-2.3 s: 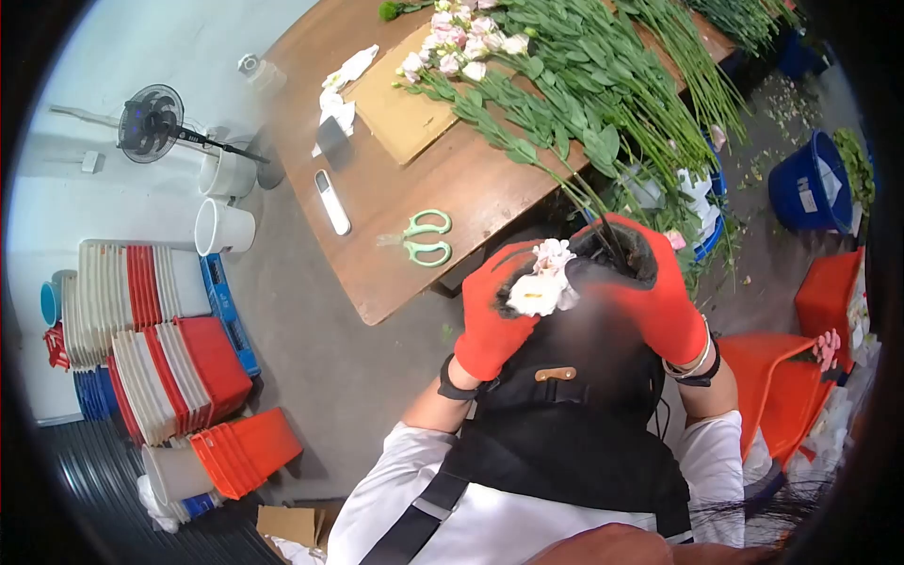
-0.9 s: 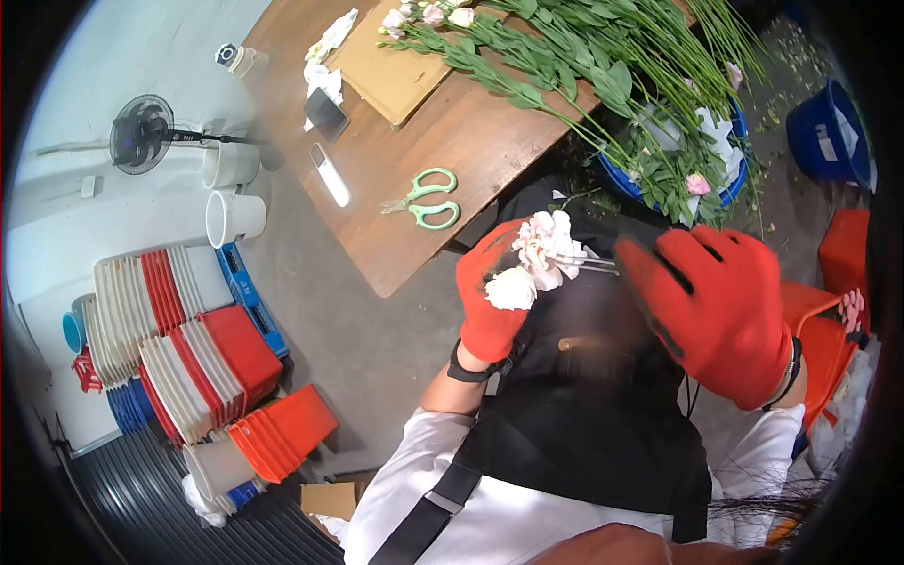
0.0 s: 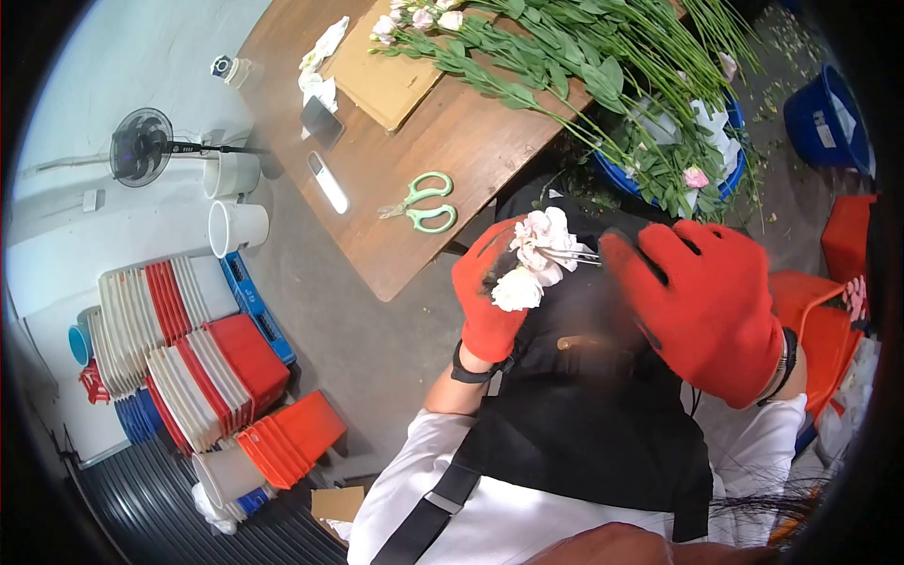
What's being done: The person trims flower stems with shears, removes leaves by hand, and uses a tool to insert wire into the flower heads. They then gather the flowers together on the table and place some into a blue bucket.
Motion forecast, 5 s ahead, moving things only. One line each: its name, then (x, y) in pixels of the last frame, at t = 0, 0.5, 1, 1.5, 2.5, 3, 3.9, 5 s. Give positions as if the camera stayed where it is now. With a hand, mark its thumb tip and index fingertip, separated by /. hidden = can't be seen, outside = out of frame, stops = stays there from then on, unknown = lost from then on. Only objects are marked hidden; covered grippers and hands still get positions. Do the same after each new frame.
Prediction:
metal tweezers: (582, 257) (569, 265) (576, 258) (579, 266) (589, 272) (580, 269) (633, 201) (599, 263)
left hand: (535, 258)/(525, 224) (519, 265)/(501, 222) (524, 265)/(515, 230) (529, 267)/(523, 230) (533, 285)/(530, 251) (530, 272)/(526, 242) (533, 272)/(521, 239) (536, 266)/(530, 232)
right hand: (647, 296)/(631, 261) (633, 300)/(618, 271) (644, 299)/(627, 268) (643, 305)/(624, 272) (647, 305)/(639, 277) (636, 300)/(623, 269) (677, 246)/(665, 207) (657, 304)/(642, 256)

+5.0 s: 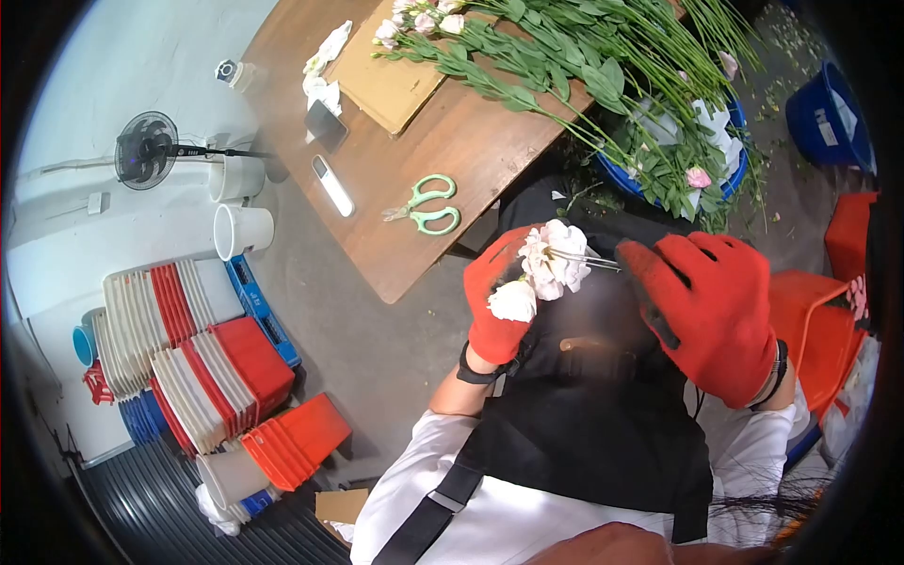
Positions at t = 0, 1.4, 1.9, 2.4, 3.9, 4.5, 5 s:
metal tweezers: (597, 261) (625, 217) (610, 270) (588, 267) (596, 273) (590, 277) (586, 280)
right hand: (656, 301)/(640, 254) (668, 265)/(657, 216) (678, 318)/(660, 259) (646, 303)/(624, 260) (650, 316)/(632, 265) (650, 313)/(634, 271) (629, 305)/(619, 272)

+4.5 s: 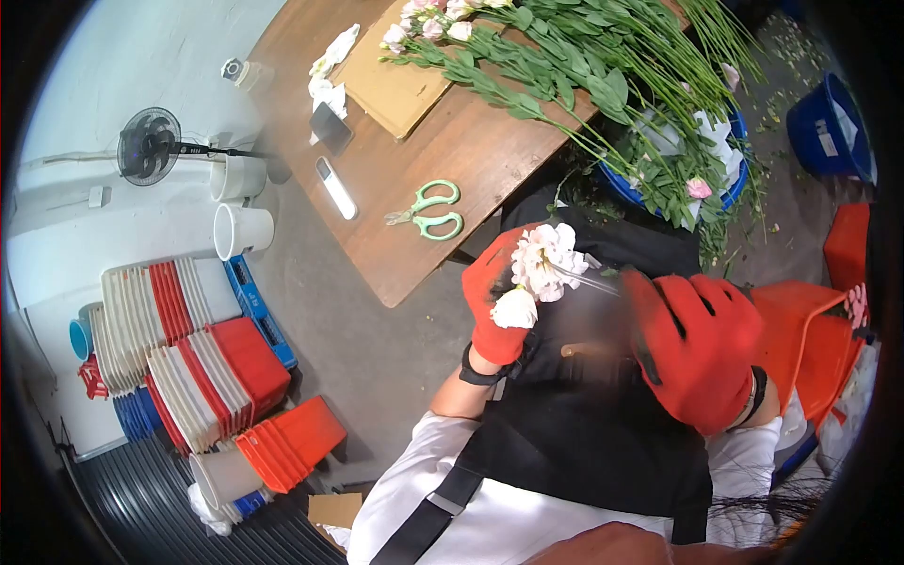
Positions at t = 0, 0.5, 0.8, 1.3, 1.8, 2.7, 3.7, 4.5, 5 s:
metal tweezers: (595, 282) (591, 286) (582, 282) (586, 283) (590, 281) (636, 215) (616, 280) (609, 286) (610, 276)
left hand: (540, 278)/(531, 242) (545, 280)/(527, 239) (538, 274)/(530, 241) (537, 277)/(531, 242) (538, 278)/(533, 244) (533, 284)/(540, 240) (551, 288)/(545, 252) (545, 268)/(551, 244) (541, 271)/(544, 244)
right hand: (653, 319)/(638, 277) (632, 311)/(623, 279) (629, 312)/(617, 280) (636, 314)/(621, 279) (635, 311)/(621, 273) (667, 264)/(665, 219) (658, 328)/(650, 271) (659, 314)/(641, 274) (648, 309)/(633, 268)

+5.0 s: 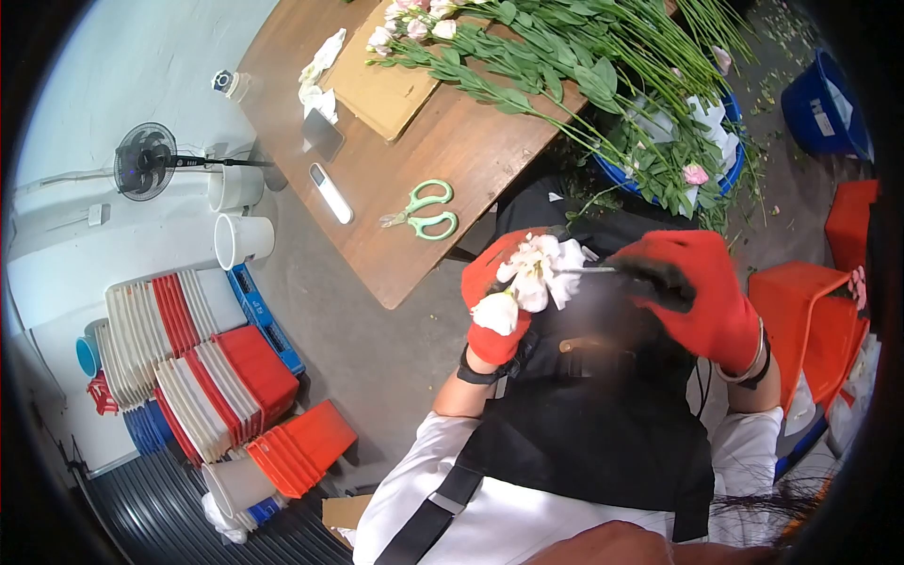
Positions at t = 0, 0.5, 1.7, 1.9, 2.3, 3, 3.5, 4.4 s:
flower stem with white and pale pink blooms: (538, 273) (560, 271) (537, 269) (533, 266) (536, 269) (537, 268) (526, 250) (558, 265)
metal tweezers: (602, 270) (607, 223) (600, 276) (596, 283) (597, 282) (586, 277) (553, 133) (602, 282)
left hand: (533, 267)/(535, 240) (553, 267)/(553, 243) (539, 266)/(539, 239) (538, 266)/(537, 241) (536, 259)/(535, 237) (535, 267)/(536, 247) (529, 256)/(523, 229) (560, 284)/(534, 239)
right hand: (642, 302)/(625, 261) (645, 261)/(635, 223) (648, 312)/(634, 266) (649, 321)/(631, 271) (644, 313)/(629, 269) (623, 307)/(613, 264) (571, 161)/(575, 131) (646, 323)/(626, 274)

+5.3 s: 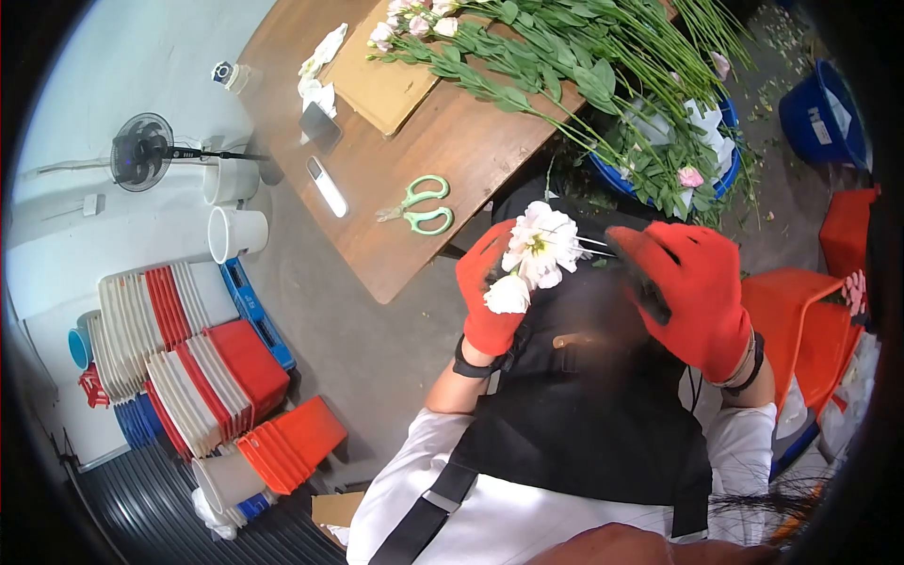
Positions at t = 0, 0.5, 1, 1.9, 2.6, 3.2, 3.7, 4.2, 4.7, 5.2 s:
flower stem with white and pale pink blooms: (540, 247) (425, 207) (527, 90) (515, 34) (515, 34) (515, 34) (515, 34) hidden hidden hidden
metal tweezers: (597, 247) (564, 235) (722, 178) (559, 135) (575, 138) (603, 137) (663, 215) (548, 182) (676, 172) (565, 199)
flower stem with pink bloom and green buds: (499, 95) (499, 95) (499, 95) (499, 95) (499, 95) (503, 92) (501, 145) (505, 123) (396, 154) (501, 185)
left hand: (536, 263)/(519, 228) (341, 200)/(348, 173) (350, 128)/(361, 97) (503, 170)/(514, 155) (492, 146)/(500, 131) (494, 119)/(505, 111) (400, 117)/(418, 98) (504, 134)/(527, 118) (318, 166)/(323, 144) (484, 207)/(458, 173)
right hand: (638, 288)/(622, 243) (596, 287)/(572, 226) (712, 201)/(709, 170) (579, 148)/(574, 130) (587, 145)/(591, 129) (609, 139)/(601, 128) (673, 235)/(659, 209) (555, 209)/(543, 153) (672, 195)/(675, 145) (573, 225)/(561, 196)

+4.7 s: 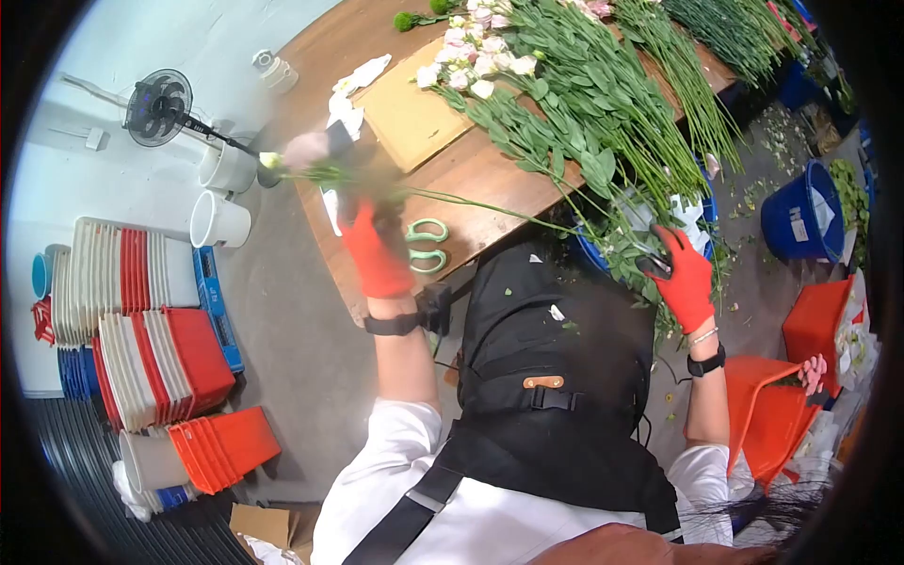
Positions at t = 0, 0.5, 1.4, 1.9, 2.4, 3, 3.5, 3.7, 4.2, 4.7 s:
metal tweezers: (651, 254) (555, 263) (560, 259) (598, 260) (572, 307) (572, 295) (574, 290) (573, 283) (556, 270) (618, 167)
flower stem with pink bloom and green buds: (412, 192) (499, 242) (518, 221) (516, 264) (534, 293) (522, 292) (519, 285) (517, 279) (537, 280) (559, 218)
left hand: (364, 183)/(371, 165) (497, 254)/(482, 222) (522, 243)/(511, 214) (504, 289)/(495, 239) (531, 294)/(522, 262) (514, 303)/(512, 260) (515, 297)/(501, 254) (517, 295)/(493, 255) (531, 295)/(516, 258) (533, 231)/(536, 207)
right hand: (644, 273)/(654, 232) (558, 286)/(553, 259) (576, 288)/(567, 264) (618, 297)/(617, 257) (621, 343)/(603, 300) (614, 331)/(600, 303) (616, 326)/(599, 283) (622, 325)/(604, 279) (563, 301)/(566, 226) (607, 202)/(594, 188)

